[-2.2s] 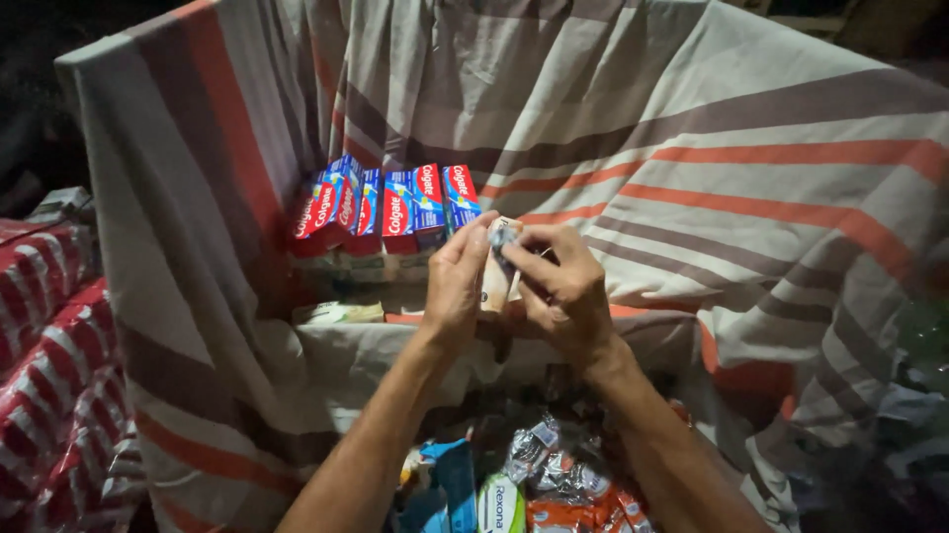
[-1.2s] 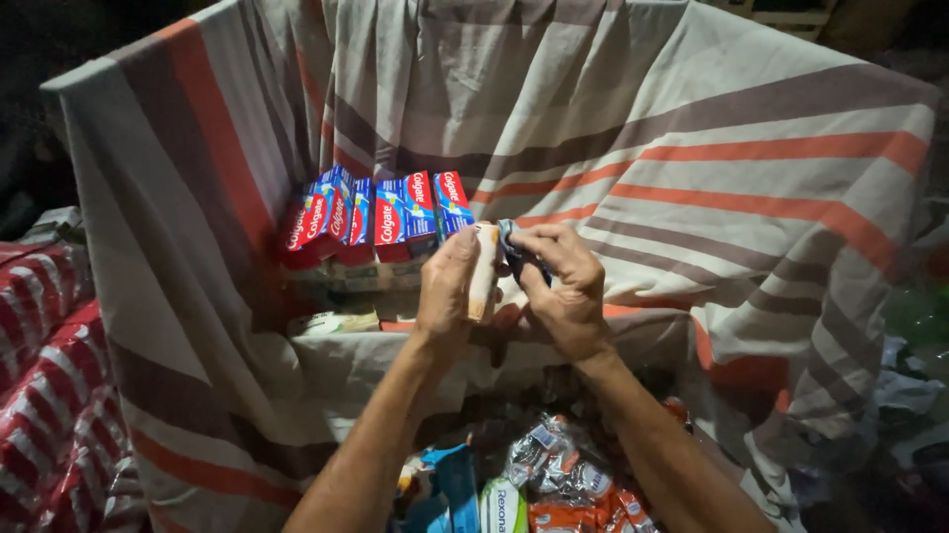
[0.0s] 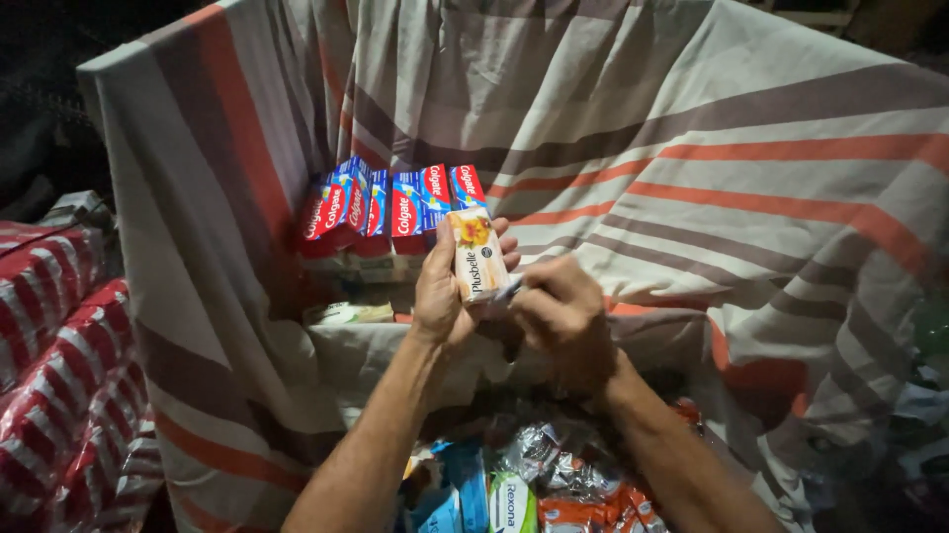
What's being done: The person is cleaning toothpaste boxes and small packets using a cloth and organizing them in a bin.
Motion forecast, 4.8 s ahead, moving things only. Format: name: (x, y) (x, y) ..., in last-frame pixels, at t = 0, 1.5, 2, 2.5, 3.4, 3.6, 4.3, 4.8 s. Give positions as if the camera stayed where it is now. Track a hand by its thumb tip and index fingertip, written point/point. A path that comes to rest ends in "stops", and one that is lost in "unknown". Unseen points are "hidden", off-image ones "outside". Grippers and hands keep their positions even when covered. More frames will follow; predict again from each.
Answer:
white and yellow Plusbelle soap bar: (477, 256) (480, 262) (510, 238) (506, 240) (493, 248) (501, 249) (504, 237) (494, 249)
small blue cloth: (510, 290) (525, 292) (573, 241) (566, 250) (532, 241) (543, 236) (564, 250) (557, 264)
left hand: (446, 221)/(490, 222) (443, 227)/(467, 203) (520, 257)/(497, 230) (519, 261)/(490, 233) (529, 265)/(507, 239) (535, 268)/(516, 243) (515, 256)/(485, 219) (497, 243)/(495, 214)
right hand: (512, 290)/(518, 307) (488, 289)/(479, 276) (544, 248)/(555, 211) (546, 250)/(543, 237) (536, 252)/(526, 222) (547, 250)/(539, 223) (542, 251)/(545, 214) (551, 249)/(536, 230)

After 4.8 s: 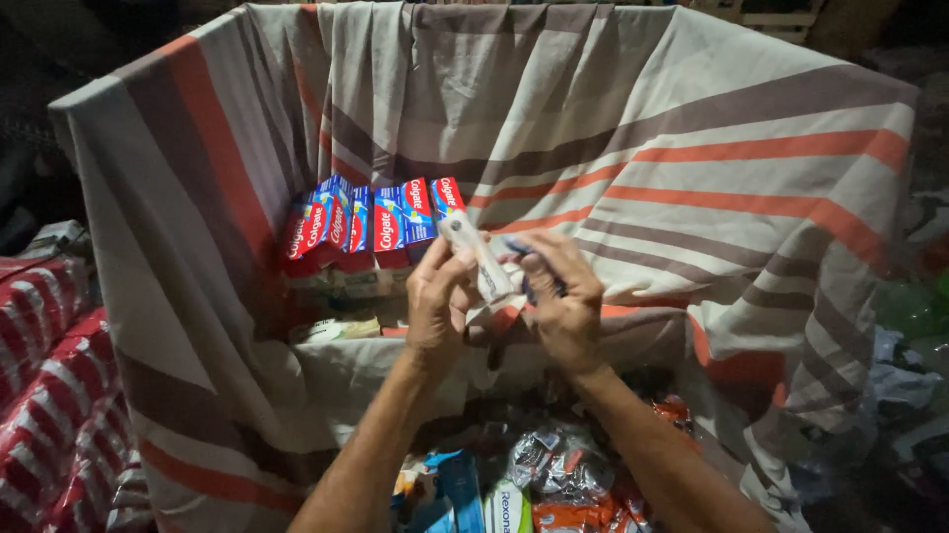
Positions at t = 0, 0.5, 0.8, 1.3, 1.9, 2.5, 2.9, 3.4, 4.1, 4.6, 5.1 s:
white and yellow Plusbelle soap bar: (474, 258) (477, 250) (498, 273) (492, 274) (464, 250) (470, 249) (486, 268) (506, 289) (495, 262) (468, 288) (430, 305)
small blue cloth: (534, 269) (483, 275) (521, 243) (547, 244) (494, 288) (495, 278) (509, 274) (529, 252) (533, 302) (525, 290) (521, 298)
left hand: (476, 252)/(473, 223) (470, 247)/(477, 224) (494, 265)/(506, 240) (487, 261)/(509, 234) (454, 245)/(460, 218) (457, 241)/(473, 223) (484, 254)/(492, 232) (507, 276)/(520, 253) (496, 268)/(482, 223) (472, 308)/(480, 269) (441, 320)/(439, 310)
right hand: (527, 256)/(512, 238) (497, 296)/(482, 271) (538, 261)/(524, 236) (558, 246)/(539, 227) (496, 307)/(492, 305) (505, 304)/(495, 292) (521, 287)/(508, 276) (538, 257)/(519, 242) (517, 286)/(496, 272) (525, 279)/(512, 264) (527, 283)/(508, 267)

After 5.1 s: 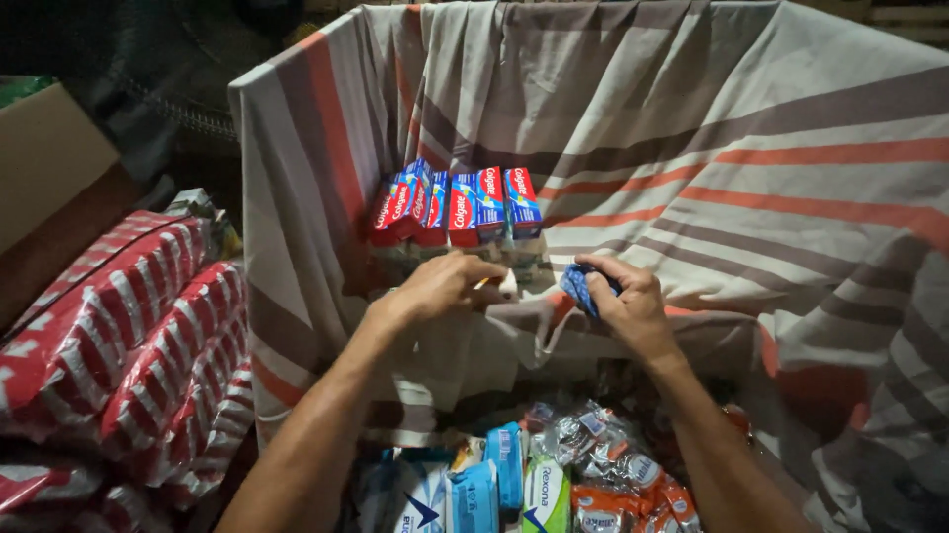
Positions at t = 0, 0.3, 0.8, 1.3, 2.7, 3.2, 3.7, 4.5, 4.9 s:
white and yellow Plusbelle soap bar: (497, 284) (493, 296) hidden hidden (465, 293) stops
white and yellow Plusbelle soap bar: (469, 453) (469, 453) (469, 453) (469, 453) (472, 373) (544, 257) (552, 256) (546, 249) (564, 270)
small blue cloth: (584, 289) (581, 288) (582, 288) (581, 288) (588, 287) (605, 270) (543, 285) (536, 262) (597, 233)
left hand: (506, 301)/(504, 292) (475, 289)/(472, 302) (529, 313)/(516, 317) (512, 321)/(495, 308) (444, 354)/(468, 343) (533, 226)/(556, 234) (538, 231)/(556, 247) (531, 235)/(553, 213) (553, 242)/(571, 230)
right hand: (592, 274)/(574, 258) (590, 275)/(573, 260) (591, 274)/(571, 259) (592, 274)/(574, 260) (588, 291)/(579, 258) (607, 274)/(599, 253) (555, 294)/(538, 286) (543, 294)/(526, 271) (605, 234)/(588, 215)

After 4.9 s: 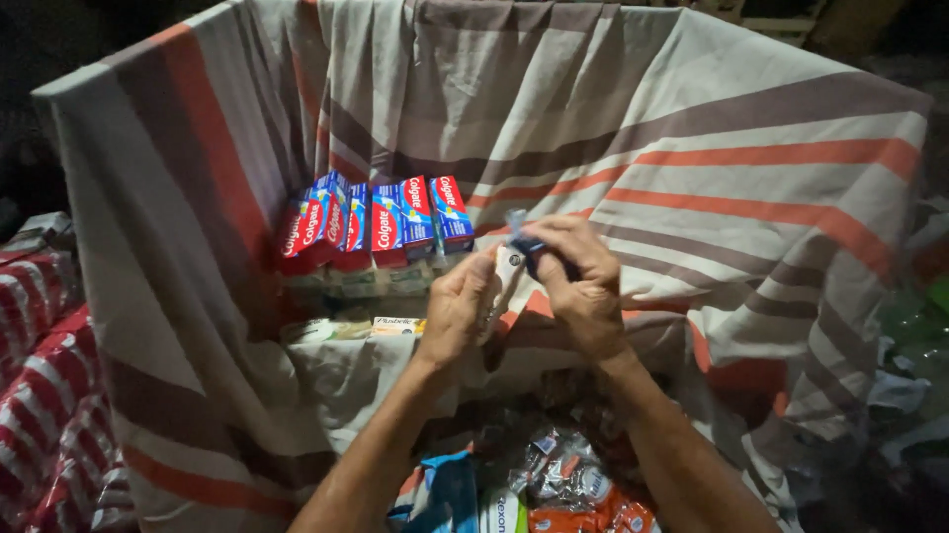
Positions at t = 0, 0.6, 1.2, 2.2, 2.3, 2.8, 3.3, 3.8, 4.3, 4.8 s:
white and yellow Plusbelle soap bar: (500, 289) (486, 290) (478, 283) (454, 265) (460, 264) (462, 266) (471, 276) (470, 275) (505, 294) (504, 305)
small blue cloth: (531, 249) (520, 255) (499, 295) (461, 309) (480, 304) (524, 286) (506, 288) (515, 331) (541, 263) (514, 266)
left hand: (486, 259)/(503, 243) (469, 252)/(494, 258) (464, 241)/(489, 247) (437, 236)/(479, 242) (437, 235)/(471, 236) (431, 234)/(472, 224) (448, 233)/(485, 224) (444, 238)/(469, 231) (506, 262)/(521, 271) (501, 263)/(521, 287)
right hand: (539, 248)/(520, 230) (526, 259)/(509, 240) (500, 291)/(485, 277) (455, 318)/(458, 327) (477, 313)/(487, 317) (518, 283)/(515, 281) (502, 294)/(490, 280) (497, 306)/(480, 303) (555, 258)/(534, 234) (527, 275)/(508, 256)

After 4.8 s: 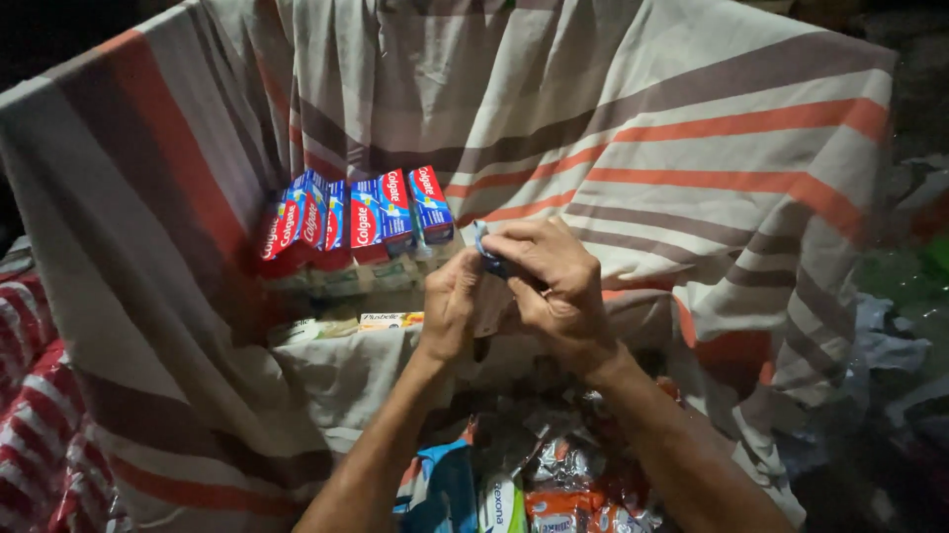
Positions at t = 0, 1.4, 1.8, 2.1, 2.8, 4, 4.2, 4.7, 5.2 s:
white and yellow Plusbelle soap bar: (488, 293) (456, 249) (463, 264) (483, 284) (453, 263) (445, 260) (452, 262) (443, 267) (428, 264)
small blue cloth: (492, 253) (501, 277) (465, 284) (518, 258) (452, 289) (484, 276) (449, 284) (468, 294) (439, 319)
left hand: (482, 251)/(505, 274) (448, 242)/(433, 218) (454, 238)/(464, 225) (481, 251)/(498, 253) (440, 234)/(452, 220) (424, 233)/(451, 233) (434, 231)/(450, 223) (444, 241)/(460, 239) (403, 235)/(438, 226)
right hand: (506, 261)/(485, 243) (479, 272)/(484, 238) (472, 290)/(456, 267) (521, 240)/(506, 224) (462, 314)/(445, 289) (501, 266)/(490, 253) (459, 302)/(444, 284) (466, 304)/(456, 288) (425, 338)/(432, 331)

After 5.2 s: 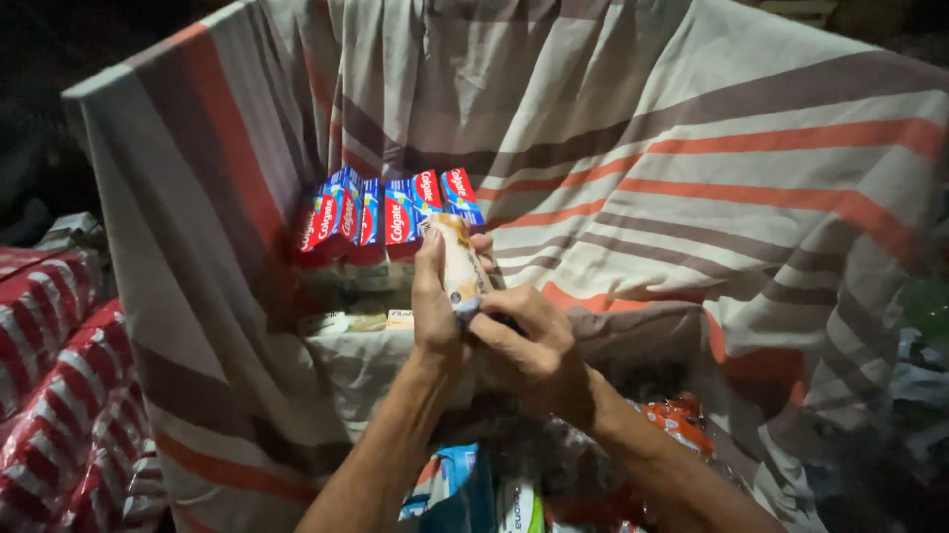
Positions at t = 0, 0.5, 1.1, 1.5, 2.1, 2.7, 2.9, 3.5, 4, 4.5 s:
white and yellow Plusbelle soap bar: (458, 264) (502, 261) (516, 278) (484, 261) (500, 275) (505, 246) (493, 243) (497, 248) (515, 258) (520, 257)
small blue cloth: (473, 317) (496, 281) (553, 247) (475, 296) (537, 254) (518, 304) (522, 307) (548, 261) (554, 244) (555, 238)
left hand: (436, 233)/(469, 226) (486, 227)/(524, 255) (501, 243)/(529, 270) (458, 235)/(499, 248) (494, 250)/(512, 268) (500, 263)/(488, 204) (512, 271)/(500, 225) (513, 265)/(508, 242) (525, 275)/(523, 251) (521, 278)/(523, 259)
right hand: (459, 335)/(465, 328) (508, 297)/(496, 288) (570, 247)/(548, 225) (480, 326)/(466, 316) (544, 255)/(532, 228) (503, 271)/(487, 269) (510, 271)/(497, 267) (553, 259)/(545, 238) (573, 263)/(547, 226) (571, 244)/(546, 224)

